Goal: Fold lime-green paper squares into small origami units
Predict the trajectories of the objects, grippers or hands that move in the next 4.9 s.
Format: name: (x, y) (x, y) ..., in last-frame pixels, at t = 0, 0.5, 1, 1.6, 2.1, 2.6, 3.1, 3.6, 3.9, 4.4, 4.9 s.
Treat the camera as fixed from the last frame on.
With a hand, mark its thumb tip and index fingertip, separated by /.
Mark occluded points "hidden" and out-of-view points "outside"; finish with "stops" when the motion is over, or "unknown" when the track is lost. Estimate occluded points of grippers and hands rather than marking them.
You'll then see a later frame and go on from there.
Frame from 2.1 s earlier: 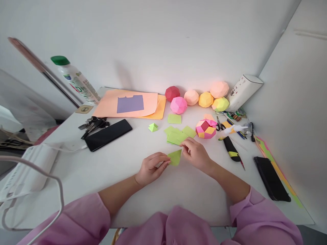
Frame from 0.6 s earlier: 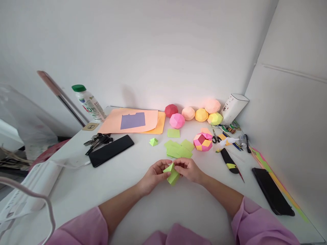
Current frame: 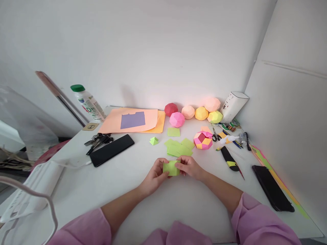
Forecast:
left hand: (170, 171)/(166, 165) (169, 166)/(165, 162) (171, 172)/(173, 161) (171, 172)/(175, 164) (172, 174)/(175, 172) (172, 173)/(168, 181) (172, 174)/(166, 181) (173, 174)/(167, 181) (173, 175)/(168, 181) (172, 169)/(172, 172) (170, 167)/(171, 173)

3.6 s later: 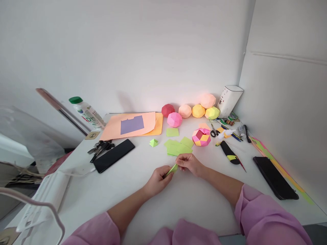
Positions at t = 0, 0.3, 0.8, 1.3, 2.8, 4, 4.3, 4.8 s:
left hand: (173, 172)/(168, 180) (174, 174)/(170, 180) (172, 167)/(173, 171) (170, 166)/(172, 172) (172, 170)/(169, 174) (167, 165)/(165, 169) (170, 166)/(167, 168) (170, 166)/(166, 171)
right hand: (177, 162)/(178, 166) (175, 166)/(175, 166) (174, 166)/(174, 167) (174, 166)/(174, 167) (174, 170)/(177, 171) (175, 164)/(176, 166) stops

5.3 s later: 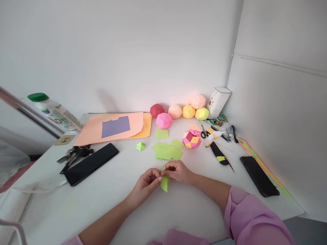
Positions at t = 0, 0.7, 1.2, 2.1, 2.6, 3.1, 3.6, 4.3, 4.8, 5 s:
lime-green origami paper square: (165, 182) (165, 181) (162, 181) (160, 172) (161, 171) (161, 172) (162, 174) (162, 175) (161, 174) (162, 179)
left hand: (162, 177)/(158, 180) (163, 180)/(162, 165) (157, 171)/(164, 166) (158, 174)/(161, 165) (160, 175)/(162, 167) (160, 174)/(163, 170) (162, 175)/(166, 171) (161, 174)/(165, 175) (160, 172)/(158, 177) (162, 175)/(159, 179)
right hand: (161, 176)/(164, 176) (163, 175)/(161, 174) (162, 174)/(162, 173) (162, 174)/(168, 175) (163, 172)/(165, 171) (163, 171)/(162, 170) (163, 170)/(161, 170) (163, 170)/(163, 171) (164, 167)/(164, 172) (162, 174)/(161, 174)

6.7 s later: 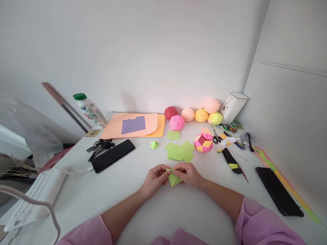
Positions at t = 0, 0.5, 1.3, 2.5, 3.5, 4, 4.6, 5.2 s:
lime-green origami paper square: (174, 178) (174, 178) (175, 180) (170, 172) (172, 171) (171, 174) stops
left hand: (171, 170)/(171, 171) (167, 167)/(165, 172) (169, 170)/(166, 175) (164, 165)/(162, 170) (167, 170)/(165, 163) (167, 169)/(163, 165) (171, 172)/(171, 166) (172, 172)/(172, 167)
right hand: (174, 172)/(172, 174) (174, 171)/(173, 174) (174, 173)/(174, 176) (180, 165)/(181, 167) (177, 165)/(173, 166) (174, 171)/(171, 167) stops

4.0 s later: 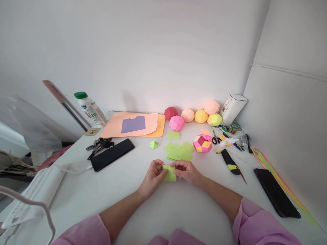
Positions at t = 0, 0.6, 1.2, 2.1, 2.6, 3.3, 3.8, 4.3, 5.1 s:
lime-green origami paper square: (170, 174) (170, 174) (170, 176) (170, 176) (169, 175) (170, 177) (170, 177) (171, 180) (170, 181)
left hand: (167, 169)/(163, 165) (170, 172)/(170, 166) (171, 172)/(171, 167) (170, 172)/(171, 167) (169, 171)/(169, 167) (169, 172)/(173, 172) (169, 173)/(173, 172) (170, 174)/(172, 175) (170, 173)/(171, 179)
right hand: (173, 171)/(170, 167) (173, 170)/(171, 166) (174, 169)/(172, 167) (173, 171)/(171, 171) (172, 175)/(169, 170) (172, 172)/(171, 171) (171, 172)/(171, 174) (172, 174)/(173, 176) (171, 175)/(174, 178)

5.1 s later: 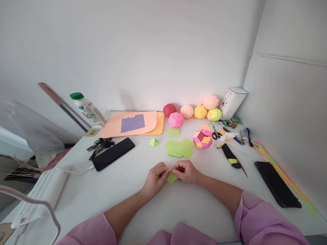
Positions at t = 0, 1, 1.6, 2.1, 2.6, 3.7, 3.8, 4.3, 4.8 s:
lime-green origami paper square: (172, 177) (170, 167) stops
left hand: (171, 169)/(172, 175) (167, 164)/(169, 163) (171, 169)/(171, 164) (171, 169)/(171, 164) (171, 168)/(170, 162) (172, 168)/(170, 162) (171, 168)/(170, 163) (171, 168)/(173, 169) (170, 169)/(174, 169)
right hand: (172, 171)/(175, 174) (174, 169)/(169, 163) (174, 167)/(171, 164) (174, 167)/(172, 164) (175, 166)/(172, 164) (174, 169)/(171, 167) (173, 169)/(170, 168) (173, 169)/(171, 165) (172, 169)/(172, 170)

